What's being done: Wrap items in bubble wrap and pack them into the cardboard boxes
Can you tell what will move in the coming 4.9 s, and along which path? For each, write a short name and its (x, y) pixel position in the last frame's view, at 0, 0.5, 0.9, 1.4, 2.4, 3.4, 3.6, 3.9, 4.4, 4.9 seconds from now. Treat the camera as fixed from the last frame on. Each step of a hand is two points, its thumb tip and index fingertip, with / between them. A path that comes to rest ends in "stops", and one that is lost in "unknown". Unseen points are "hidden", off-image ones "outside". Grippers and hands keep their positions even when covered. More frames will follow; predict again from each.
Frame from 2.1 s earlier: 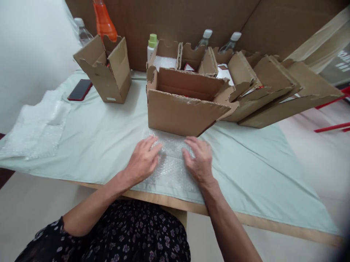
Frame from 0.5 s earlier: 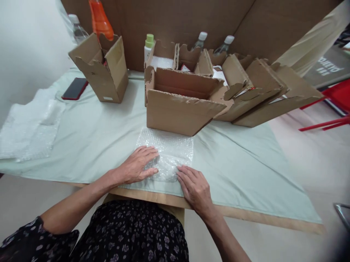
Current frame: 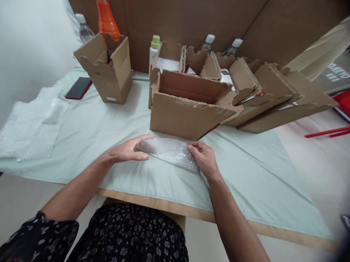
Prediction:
bubble wrap sheet: (168, 152) (173, 152) (173, 151) (172, 151) (156, 169) (160, 169) (165, 171) (165, 165) (162, 164) (160, 165)
left hand: (149, 151)/(155, 136) (152, 141)/(154, 141) (151, 140)/(148, 134) (150, 140)/(147, 132) (142, 141)/(147, 132) (155, 195)/(167, 189) (156, 191)/(169, 189) (153, 187)/(163, 184) (156, 172)/(160, 169) (155, 181)/(157, 175)
right hand: (188, 144)/(188, 147) (190, 150)/(191, 144) (191, 151)/(193, 146) (191, 151)/(191, 147) (171, 185)/(164, 173) (177, 181)/(172, 183) (182, 196)/(175, 183) (180, 185)/(174, 189) (176, 182)/(175, 175) (167, 180)/(162, 177)

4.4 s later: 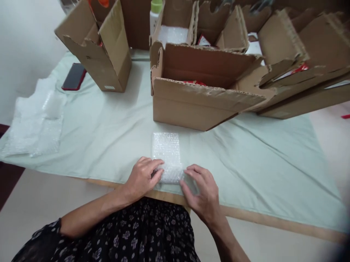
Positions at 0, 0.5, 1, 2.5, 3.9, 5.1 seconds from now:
bubble wrap sheet: (167, 159) (165, 160) (164, 164) hidden (151, 106) (151, 106)
cardboard box with red snack bags: (200, 89) (200, 89) (200, 89) (207, 82) (217, 118) (135, 100)
left hand: (161, 167)/(165, 164) (160, 177)/(162, 171) (159, 169)/(161, 163) (177, 96)/(187, 96) (170, 141)/(164, 116) (109, 108)/(107, 93)
right hand: (182, 177)/(181, 171) (173, 176)/(167, 172) (169, 171)/(163, 166) (304, 46)/(318, 39) (219, 147)/(220, 141) (163, 135)/(174, 116)

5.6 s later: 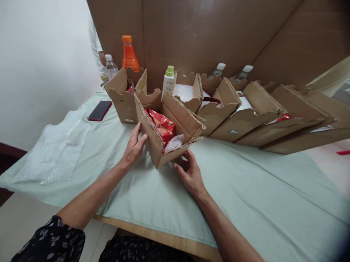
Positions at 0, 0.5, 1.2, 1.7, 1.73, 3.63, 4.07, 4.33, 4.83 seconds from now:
cardboard box with red snack bags: (165, 130) (154, 121) (155, 102) (154, 97) stops
cardboard box with flat snack packets: (125, 95) (125, 95) (125, 95) (125, 95) (125, 95) (121, 94) (132, 139) (182, 166) (187, 158)
left hand: (146, 133)/(143, 121) (136, 131)/(141, 129) (152, 142)/(147, 124) (157, 146)/(154, 130) (157, 146)/(155, 130) (157, 152)/(158, 147) (119, 190)/(124, 187) (137, 192)/(130, 179) (163, 178)/(153, 165)
right hand: (173, 163)/(181, 146) (164, 149)/(166, 145) (166, 138)/(163, 132) (161, 145)/(155, 134) (161, 145)/(154, 133) (127, 97)/(124, 100) (173, 148)/(166, 150) (255, 170)/(250, 157) (210, 195)/(210, 171)

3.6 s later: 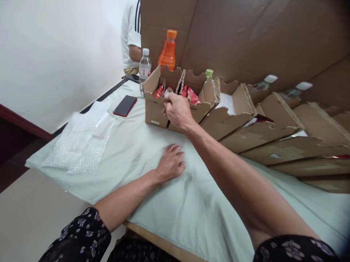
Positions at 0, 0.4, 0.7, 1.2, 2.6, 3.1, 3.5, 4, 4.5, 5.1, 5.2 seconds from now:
cardboard box with flat snack packets: (161, 97) (183, 157) (231, 196) (229, 183) hidden (260, 164) stops
bubble wrap sheet: (102, 125) (102, 125) (102, 125) (102, 125) (102, 125) (97, 123) (129, 157) (196, 228) (219, 213) (221, 199) (221, 199)
left hand: (183, 163)/(184, 158) (153, 205)/(156, 202) (168, 210)/(162, 193) (198, 200)/(185, 180) (192, 240)/(192, 214) (97, 135)/(92, 118) unknown
right hand: (166, 101)/(160, 103) (227, 175)/(217, 174) (339, 227)/(329, 207) (254, 232)/(253, 203) unknown

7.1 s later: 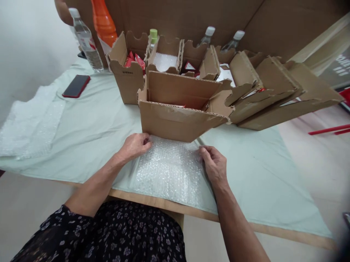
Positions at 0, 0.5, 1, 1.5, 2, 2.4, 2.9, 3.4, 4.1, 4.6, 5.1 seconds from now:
left hand: (149, 143)/(148, 146) (147, 143)/(148, 146) (148, 144)/(148, 147) (146, 143)/(146, 145) (146, 143)/(146, 145) (146, 143)/(145, 145) (145, 143)/(146, 145) (146, 143)/(146, 146) (146, 137)/(149, 137) (149, 142)/(153, 143) (154, 139)/(157, 139)
right hand: (202, 148)/(199, 149) (197, 139)/(195, 134) (259, 174)/(258, 171) (188, 154)/(185, 151) (170, 159)/(170, 149) (177, 158)/(178, 148) (191, 148)/(188, 142) (239, 158)/(245, 154) (190, 156)/(186, 153) (176, 156)/(172, 151) (176, 155)/(172, 150)

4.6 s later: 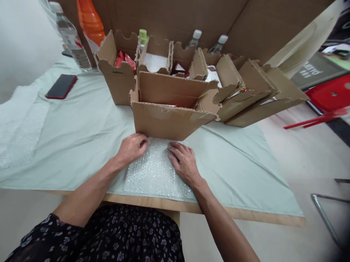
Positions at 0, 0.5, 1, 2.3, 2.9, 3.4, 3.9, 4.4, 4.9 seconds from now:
bubble wrap sheet: (159, 169) (159, 169) (158, 170) (162, 164) (159, 164) (159, 161) (158, 160) (157, 158) (156, 162)
left hand: (143, 142)/(147, 143) (147, 139)/(151, 139) (150, 160)/(152, 147) (144, 185)/(152, 167) (135, 167)/(137, 169) (133, 159)/(132, 163) (131, 158)/(132, 148) (131, 158)/(130, 147) (131, 158)/(131, 145)
right hand: (170, 154)/(166, 150) (170, 154)/(166, 149) (169, 154)/(166, 147) (190, 177)/(183, 174) (186, 173)/(184, 177) (184, 162)/(183, 163) (182, 161)/(181, 161) (179, 158)/(180, 153) (179, 165)/(180, 166)

